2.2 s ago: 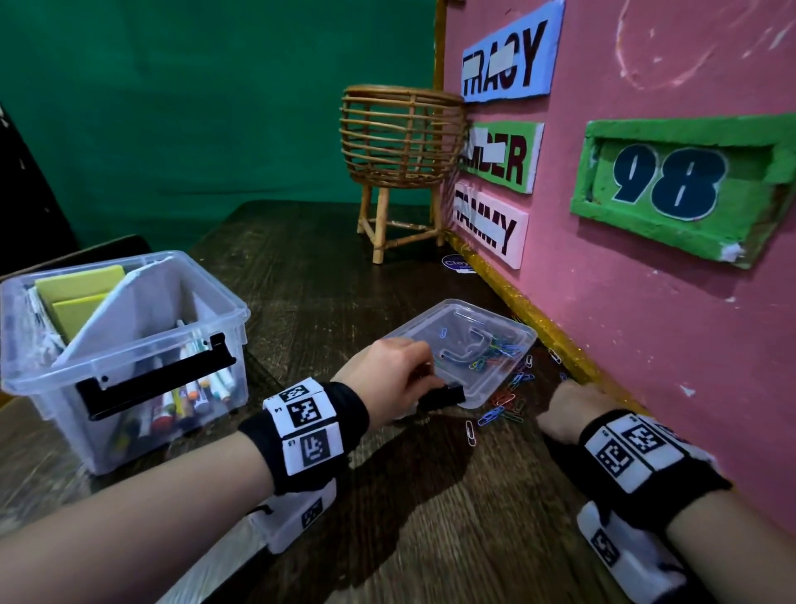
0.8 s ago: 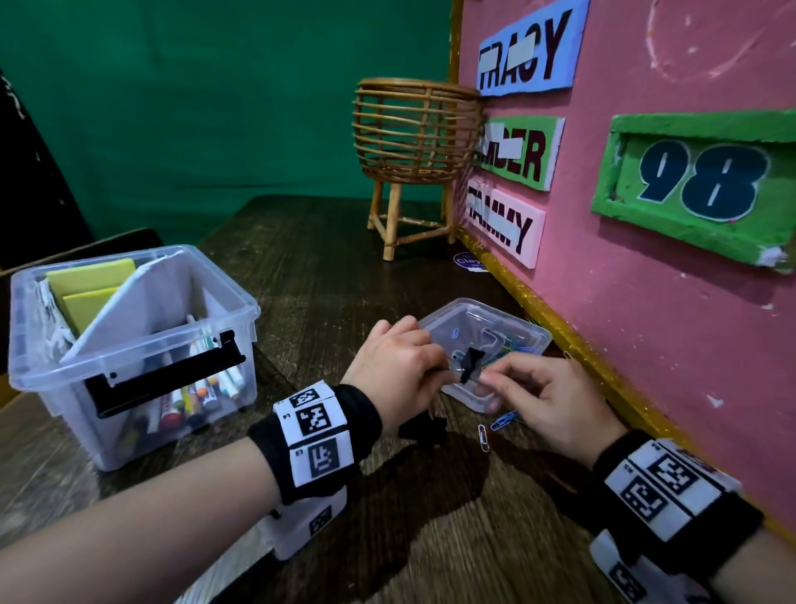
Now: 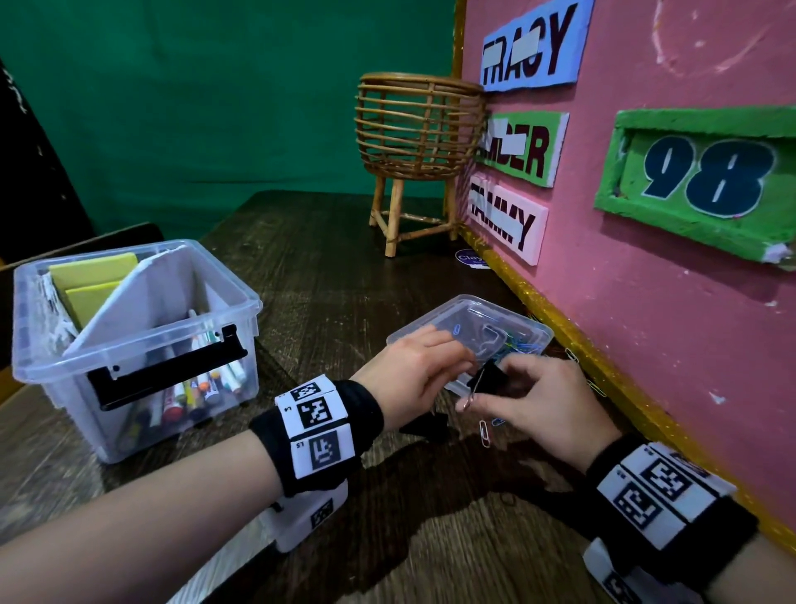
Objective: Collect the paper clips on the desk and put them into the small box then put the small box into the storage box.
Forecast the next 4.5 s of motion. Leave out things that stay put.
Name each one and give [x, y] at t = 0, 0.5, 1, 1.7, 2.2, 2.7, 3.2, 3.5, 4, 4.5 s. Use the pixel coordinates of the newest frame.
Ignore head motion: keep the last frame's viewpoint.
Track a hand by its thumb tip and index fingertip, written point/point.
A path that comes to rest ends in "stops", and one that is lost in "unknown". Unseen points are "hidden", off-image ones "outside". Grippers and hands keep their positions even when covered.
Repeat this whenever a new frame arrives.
black binder clips: [489, 377] [491, 379] [424, 426] [426, 406] hidden hidden hidden hidden hidden hidden
left hand: [469, 361]/[470, 365] [469, 379]/[471, 376] [420, 405]/[417, 399] [430, 421]/[424, 404] unknown
right hand: [458, 405]/[482, 395] [468, 391]/[475, 390] [436, 452]/[433, 404] [422, 440]/[421, 419] unknown

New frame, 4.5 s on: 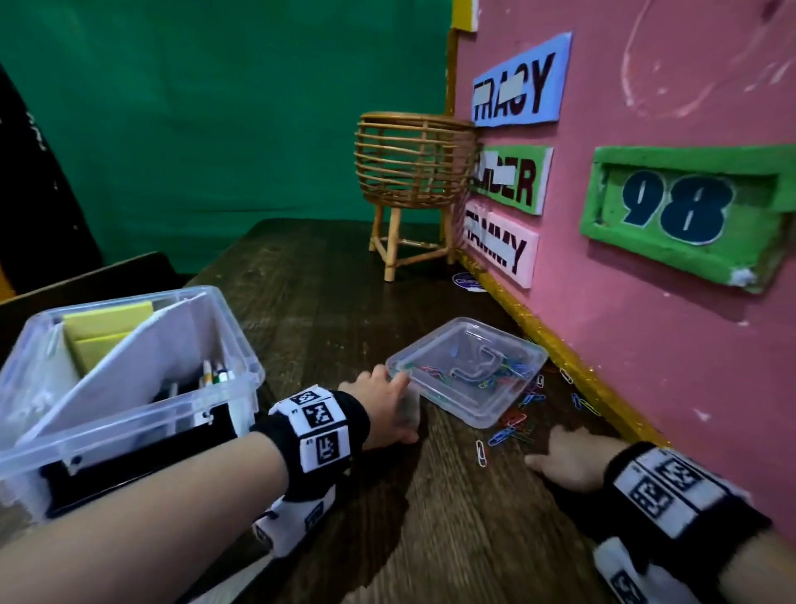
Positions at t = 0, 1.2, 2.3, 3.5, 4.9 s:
clear plastic lid with handle: [469, 367] [453, 372] [433, 288] [340, 283] [316, 333]
small clear hinged box: [405, 406] [439, 460] [442, 463] [467, 412] [413, 351]
left hand: [421, 436]/[408, 377] [390, 382]/[381, 384] [413, 222]/[402, 226] [323, 278]/[301, 261] [395, 329]/[399, 318]
right hand: [527, 440]/[567, 411] [457, 433]/[426, 414] [438, 505]/[419, 420] [482, 396]/[477, 342] [489, 412]/[535, 382]

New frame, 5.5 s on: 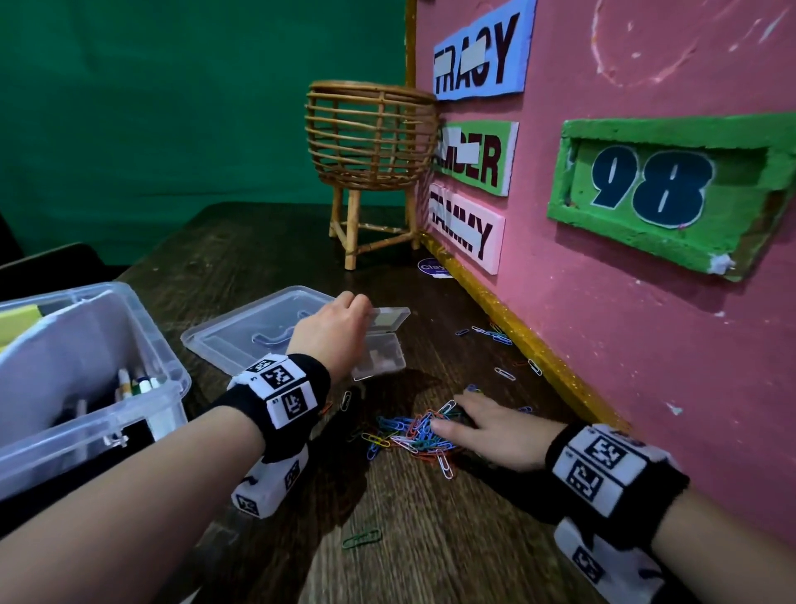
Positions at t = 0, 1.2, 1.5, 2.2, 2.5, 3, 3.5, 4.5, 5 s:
small clear hinged box: [382, 344] [387, 332] [390, 324] [391, 325] [396, 317] [404, 313] [400, 316] [451, 354] [564, 367]
bunch of colored paper clips: [414, 435] [426, 432] [426, 432] [426, 432] [426, 432] [426, 432] [426, 429] [454, 454] [454, 454]
left hand: [366, 317]/[367, 308] [372, 309]/[373, 297] [372, 299]/[373, 291] [380, 292]/[377, 292] [384, 293]/[384, 285] [394, 287]/[395, 278] [389, 287]/[388, 281] [430, 317]/[435, 308] [324, 546]/[347, 528]
right hand: [435, 421]/[463, 397] [433, 374]/[454, 356] [453, 336]/[472, 338] [424, 362]/[432, 367] [448, 341]/[465, 337] [446, 330]/[482, 325] [434, 366]/[451, 346] [512, 363]/[503, 352] [580, 359]/[567, 325]

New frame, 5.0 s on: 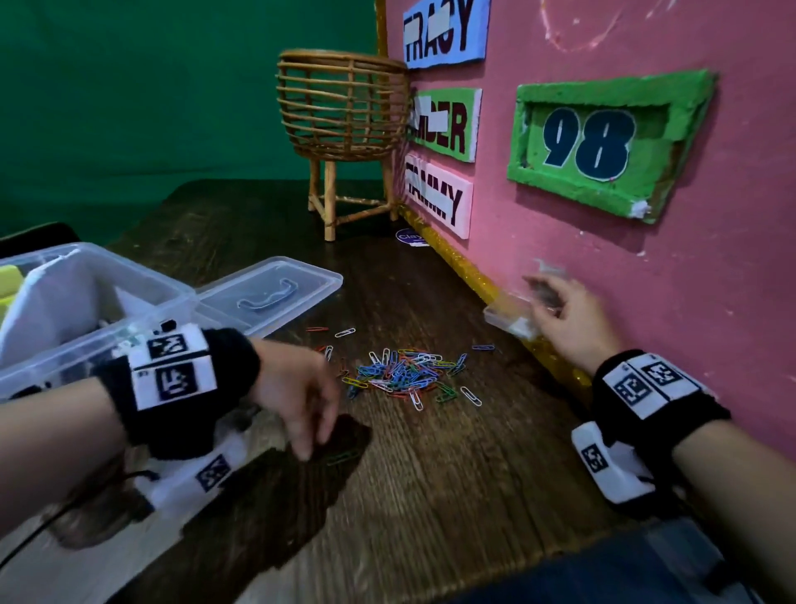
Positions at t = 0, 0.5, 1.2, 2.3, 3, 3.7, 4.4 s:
small clear hinged box: [520, 311] [498, 314] [499, 298] [484, 310] [452, 314] [444, 328] [450, 301]
bunch of colored paper clips: [405, 375] [405, 375] hidden [405, 369] [412, 382] [410, 388] [415, 392]
left hand: [310, 461]/[329, 448] [423, 436]/[427, 424] [462, 395]/[472, 393] [399, 362]/[373, 331] [411, 394]/[429, 370] [451, 312]/[452, 298] [439, 367]/[415, 340]
right hand: [533, 303]/[522, 275] [504, 307]/[515, 269] [509, 290]/[529, 257] [498, 315]/[499, 269] [469, 320]/[457, 279] [455, 321]/[433, 284] [471, 304]/[457, 268]

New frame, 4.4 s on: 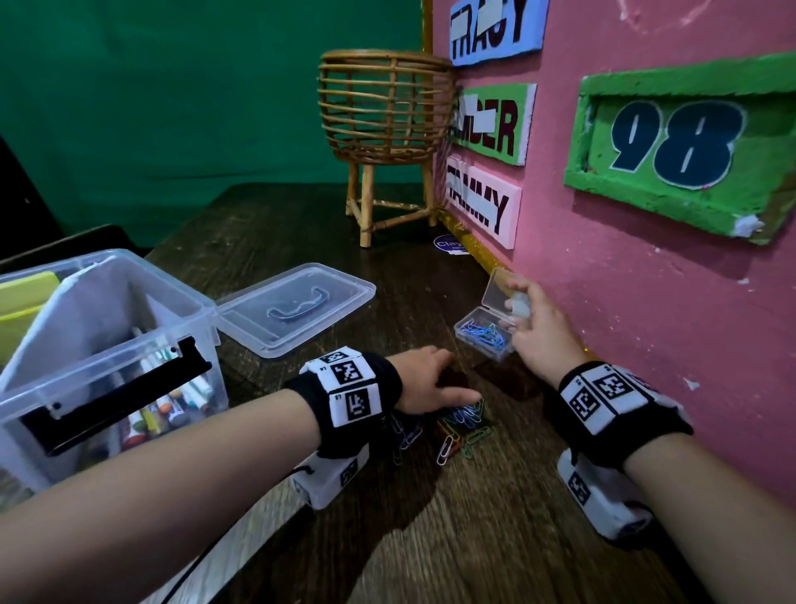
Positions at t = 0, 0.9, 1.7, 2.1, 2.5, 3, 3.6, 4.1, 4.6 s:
small clear hinged box: [491, 321] [480, 340] [465, 357] [466, 349] [468, 348] [473, 344] [480, 361] [478, 366] [468, 374]
bunch of colored paper clips: [448, 426] [418, 428] [425, 434] [425, 434] [425, 434] [425, 434] [408, 422] [408, 421] [399, 430]
left hand: [476, 398]/[450, 362] [406, 444]/[430, 408] [459, 338]/[462, 328] [334, 339]/[331, 330] [328, 345]/[330, 331] [398, 414]/[406, 409] [428, 414]/[432, 399] [405, 432]/[433, 405] [405, 429]/[420, 418]
right hand: [516, 326]/[501, 284] [494, 338]/[479, 302] [470, 351]/[460, 311] [482, 343]/[464, 308] [485, 343]/[467, 307] [488, 343]/[476, 304] [498, 353]/[472, 332] [506, 366]/[470, 346] [488, 380]/[458, 355]

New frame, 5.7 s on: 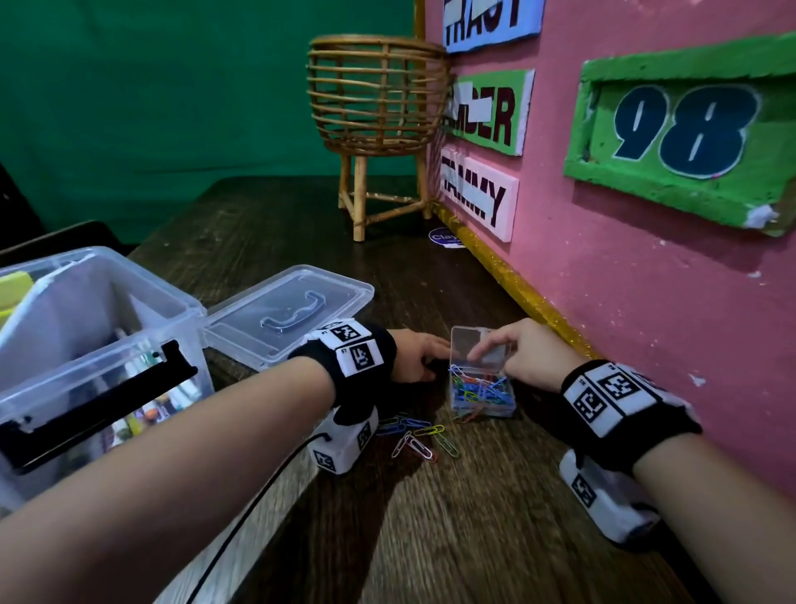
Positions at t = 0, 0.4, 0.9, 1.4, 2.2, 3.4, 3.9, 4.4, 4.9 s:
small clear hinged box: [480, 376] [481, 374] [480, 380] [462, 385] [460, 386] [464, 363] [459, 374] [454, 383] [449, 395]
bunch of colored paper clips: [481, 392] [481, 392] [471, 395] [460, 399] [459, 398] [460, 377] [454, 390] [449, 401] [445, 406]
left hand: [431, 376]/[463, 359] [449, 368]/[447, 366] [486, 392]/[481, 371] [469, 370]/[475, 364] [442, 372]/[477, 377] [440, 467]/[474, 422] [392, 477]/[423, 404] [377, 427]/[392, 425] [456, 382]/[467, 373]
right hand: [500, 368]/[468, 362] [505, 373]/[469, 361] [487, 379]/[468, 363] [477, 385]/[475, 375] [472, 383]/[474, 380] [491, 357]/[470, 360] [491, 373]/[464, 375] [487, 381]/[455, 377] [478, 388]/[452, 373]

